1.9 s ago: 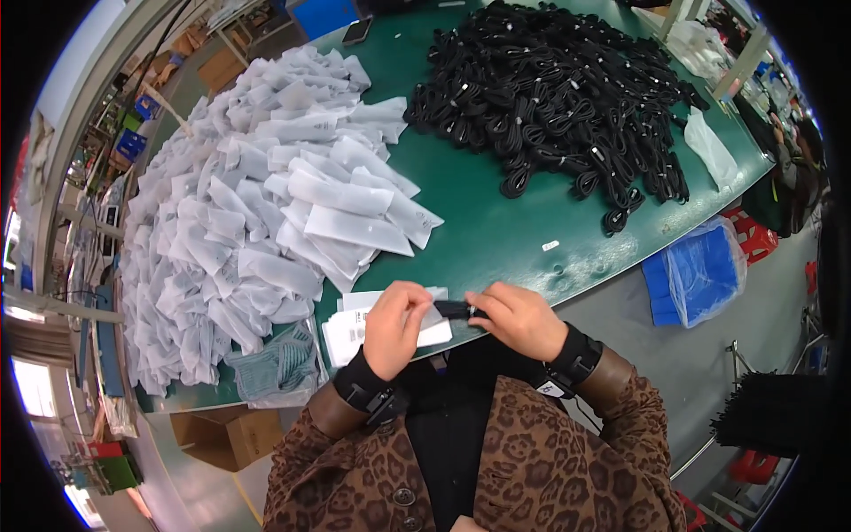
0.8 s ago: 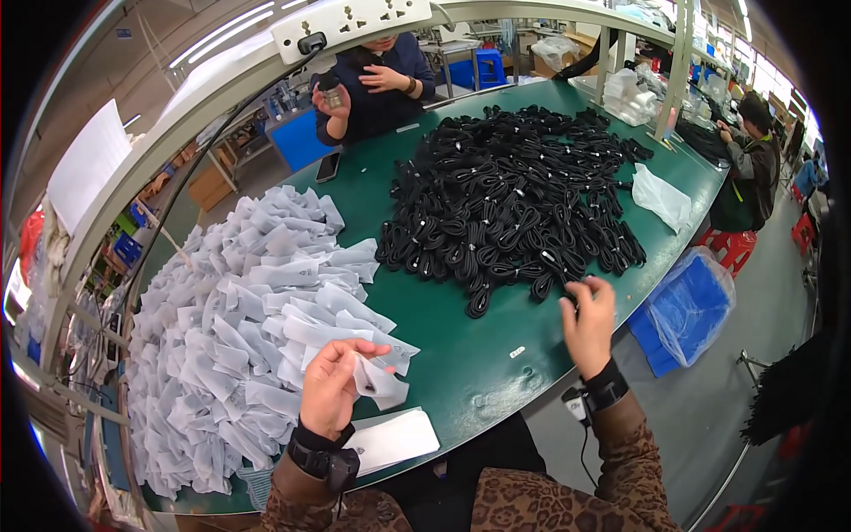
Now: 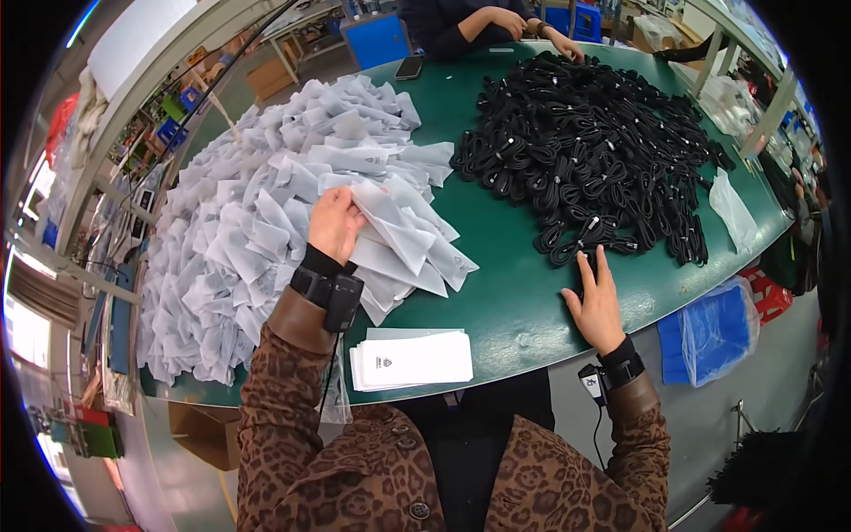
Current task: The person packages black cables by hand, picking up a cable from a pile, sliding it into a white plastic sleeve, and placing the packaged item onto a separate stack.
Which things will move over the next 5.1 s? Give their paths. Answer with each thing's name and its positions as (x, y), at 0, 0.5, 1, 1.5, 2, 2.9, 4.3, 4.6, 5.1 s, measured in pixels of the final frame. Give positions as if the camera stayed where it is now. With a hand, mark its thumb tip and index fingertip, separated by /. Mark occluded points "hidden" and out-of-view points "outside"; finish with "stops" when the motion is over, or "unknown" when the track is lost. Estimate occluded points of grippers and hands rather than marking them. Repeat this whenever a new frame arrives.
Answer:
white plastic sleeve: (392, 223) (382, 211) (396, 185) (376, 175) (394, 195) stops
coiled black cable: hidden hidden hidden (581, 276) (558, 288) (487, 344) (493, 330) (501, 333) (499, 346)
left hand: (352, 185)/(361, 189) (352, 192)/(348, 181) (420, 260)/(455, 246) (430, 263)/(441, 222) (418, 391)/(417, 336) (456, 349)/(447, 346) (319, 383)/(310, 372) (369, 366)/(363, 353) (455, 351)/(449, 348)
right hand: (570, 290)/(586, 251) (569, 292)/(583, 250) (570, 298)/(583, 254) (584, 294)/(594, 262) (559, 299)/(563, 276) (504, 354)/(494, 329) (509, 340)/(501, 316) (510, 342)/(506, 316) (509, 355)/(505, 328)

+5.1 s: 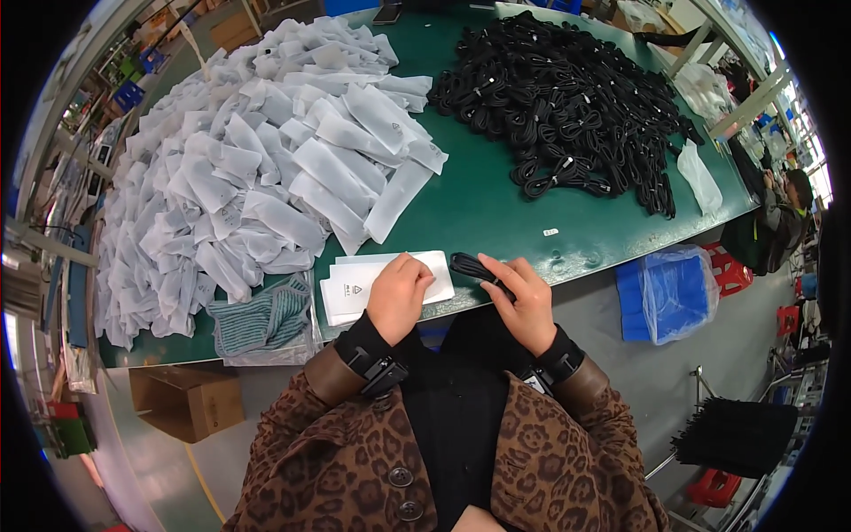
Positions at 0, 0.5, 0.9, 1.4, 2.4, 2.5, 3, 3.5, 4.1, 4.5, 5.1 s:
coiled black cable: (480, 271) (466, 270) (461, 284) (462, 293) (442, 262) (451, 256) hidden hidden hidden hidden hidden
white plastic sleeve: (386, 283) (380, 285) (373, 257) (372, 263) (403, 262) (404, 264) (292, 128) (308, 125) stops
coiled black cable: (549, 177) (549, 177) (549, 177) (549, 177) (549, 177) (549, 177) (549, 177) (512, 190) (471, 269) (473, 278) (463, 288)
white plastic sleeve: hidden hidden hidden hidden hidden hidden (385, 288) (385, 288) (385, 288) (390, 251) (410, 269)
left hand: (429, 283)/(423, 279) (423, 280)/(419, 277) (418, 279)/(415, 276) (429, 284)/(427, 279) (415, 261)/(412, 257) (416, 255)/(411, 251) (260, 123)/(267, 111) (434, 285)/(430, 273) (423, 278)/(420, 275) (427, 276)/(428, 269) (437, 285)/(440, 279)
right hand: (487, 284)/(484, 254) (481, 284)/(469, 260) (481, 292)/(453, 275) (464, 290)/(453, 271) (463, 266)/(451, 249) (455, 267)/(445, 248) (523, 200)/(511, 176) (520, 209)/(517, 185) (483, 281)/(470, 252) (474, 282)/(460, 266) (455, 281)/(458, 286)

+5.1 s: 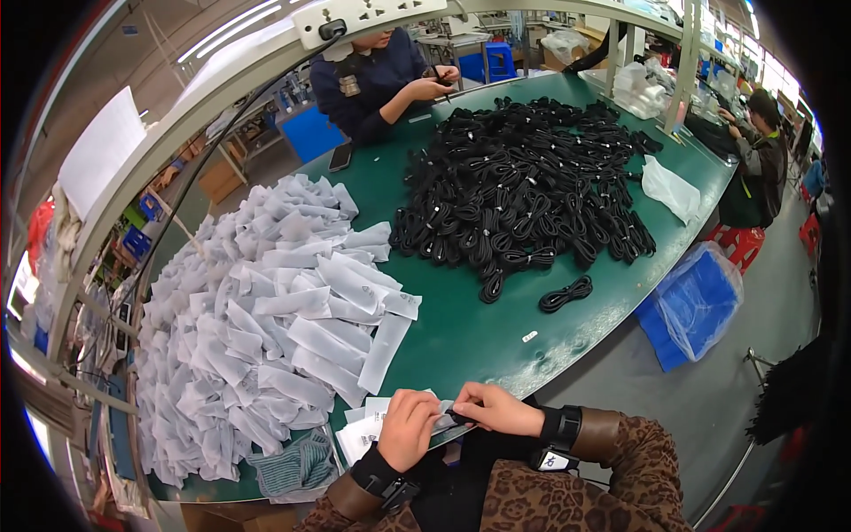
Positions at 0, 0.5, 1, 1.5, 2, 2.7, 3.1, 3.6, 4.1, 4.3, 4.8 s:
white plastic sleeve: (406, 412) (416, 411) (414, 376) (300, 294) (300, 294) (300, 294) (300, 294) (300, 294) hidden hidden hidden
coiled black cable: (565, 294) (565, 294) (565, 294) (537, 313) (457, 395) (456, 405) (447, 413) hidden hidden hidden hidden
white plastic sleeve: hidden hidden (386, 433) (386, 433) (379, 431) (371, 404) (382, 420) (371, 351) (327, 322) (306, 303) (346, 352)
left hand: (436, 417)/(436, 413) (423, 400)/(418, 398) (377, 353)/(382, 350) (429, 416)/(424, 406) (427, 413)/(422, 411) (425, 409)/(423, 406) (431, 416)/(428, 414) (332, 339)/(337, 341) (287, 285)/(293, 285) (278, 315)/(275, 309) (438, 421)/(428, 413)
right hand: (453, 409)/(459, 410) (460, 427)/(448, 420) (460, 387)/(453, 374) (554, 318)/(543, 296) (468, 401)/(455, 382) (479, 409)/(449, 405) (455, 420)/(449, 406) (457, 350)/(451, 329) (515, 285)/(494, 267) (514, 303)/(504, 286) (502, 336)/(497, 315)

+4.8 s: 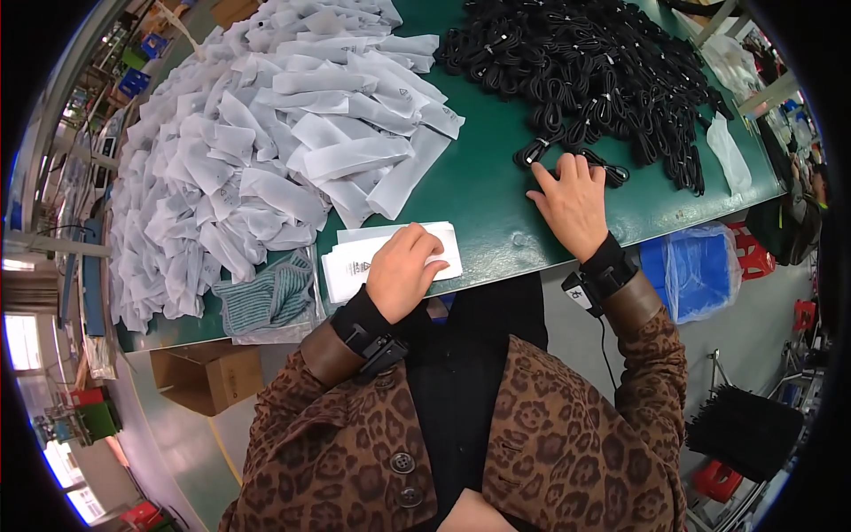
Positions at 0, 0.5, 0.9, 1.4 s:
coiled black cable: (565, 162) (545, 184) (494, 235) (473, 260)
left hand: (444, 264)/(435, 252) (444, 254)/(439, 250) (432, 248)/(428, 246) (441, 253)/(438, 248)
right hand: (537, 191)/(540, 166) (549, 209)/(559, 199) (516, 256)/(516, 231) (510, 277)/(490, 259)

